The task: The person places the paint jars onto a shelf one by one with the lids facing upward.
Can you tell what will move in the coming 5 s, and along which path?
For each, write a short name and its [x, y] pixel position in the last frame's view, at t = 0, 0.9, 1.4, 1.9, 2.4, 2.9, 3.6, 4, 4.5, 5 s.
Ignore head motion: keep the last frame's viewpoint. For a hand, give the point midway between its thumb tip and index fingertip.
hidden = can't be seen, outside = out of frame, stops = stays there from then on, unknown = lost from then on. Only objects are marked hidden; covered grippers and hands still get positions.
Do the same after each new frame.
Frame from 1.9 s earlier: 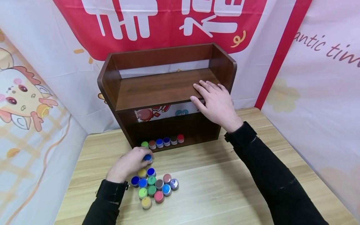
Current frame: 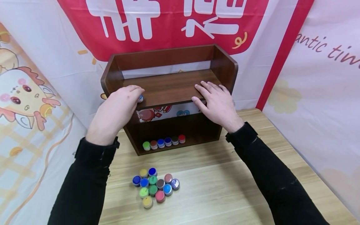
light blue lidded paint jar: [140, 99] [134, 94] [131, 91] stops
dark blue lidded paint jar: [152, 173] [152, 173] [152, 173] [152, 173] [152, 173] [152, 171] [152, 170] [153, 165] [153, 163] [153, 149]
left hand: [139, 99] [133, 94] [144, 104] [157, 129] [163, 149] [162, 165] [154, 171] [154, 165] [154, 163] [154, 150]

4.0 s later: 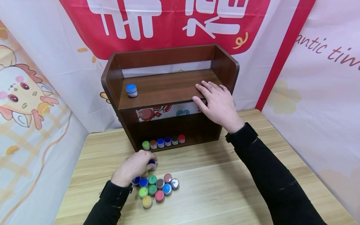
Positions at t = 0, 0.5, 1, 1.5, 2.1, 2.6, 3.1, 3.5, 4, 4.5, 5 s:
dark blue lidded paint jar: [152, 164] [153, 162] [153, 148] [150, 131] [149, 109] [148, 98] [146, 96] [146, 92] [143, 91] stops
left hand: [154, 165] [154, 162] [154, 150] [150, 131] [148, 110] [147, 97] [147, 94] [146, 93] [143, 91] [147, 93] [149, 112]

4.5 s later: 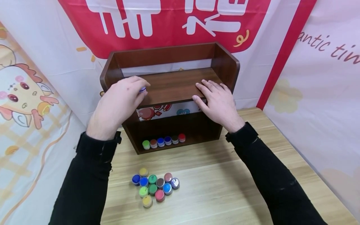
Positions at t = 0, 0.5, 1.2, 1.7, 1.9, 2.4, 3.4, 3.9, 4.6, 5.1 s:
yellow lidded paint jar: [143, 173] [143, 173] [143, 173] [143, 173] [143, 173] [143, 171] [145, 169] [145, 170] [144, 167] [147, 163]
left hand: [146, 93] [148, 112] [148, 139] [150, 158] [149, 164] [147, 172] [147, 165] [145, 171] [146, 168] [149, 162]

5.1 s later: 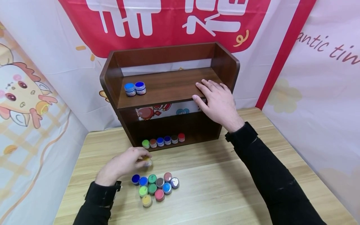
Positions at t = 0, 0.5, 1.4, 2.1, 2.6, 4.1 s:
yellow lidded paint jar: [147, 162] [155, 142] [155, 98] [158, 89] [154, 88] [151, 86]
left hand: [148, 162] [155, 143] [155, 97] [160, 88] [156, 86] [157, 110]

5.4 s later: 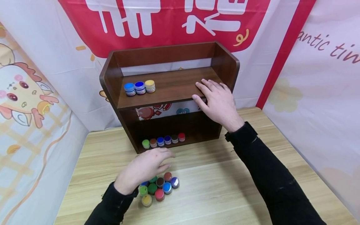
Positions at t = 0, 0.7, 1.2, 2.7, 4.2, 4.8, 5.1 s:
reddish-brown lidded paint jar: [168, 177] [167, 174] [163, 167] [160, 137] [164, 88] [162, 85] [160, 85]
left hand: [171, 163] [168, 176] [163, 169] [160, 138] [165, 88] [164, 85] [162, 84]

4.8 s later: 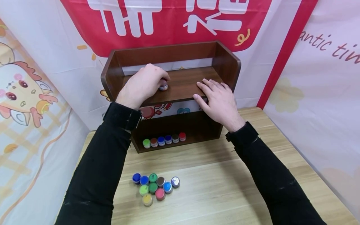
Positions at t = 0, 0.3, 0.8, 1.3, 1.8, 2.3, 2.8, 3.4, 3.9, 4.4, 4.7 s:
left hand: [165, 84] [163, 84] [167, 86] [165, 109] [174, 139] [179, 158] [180, 174] [177, 184] [179, 187] stops

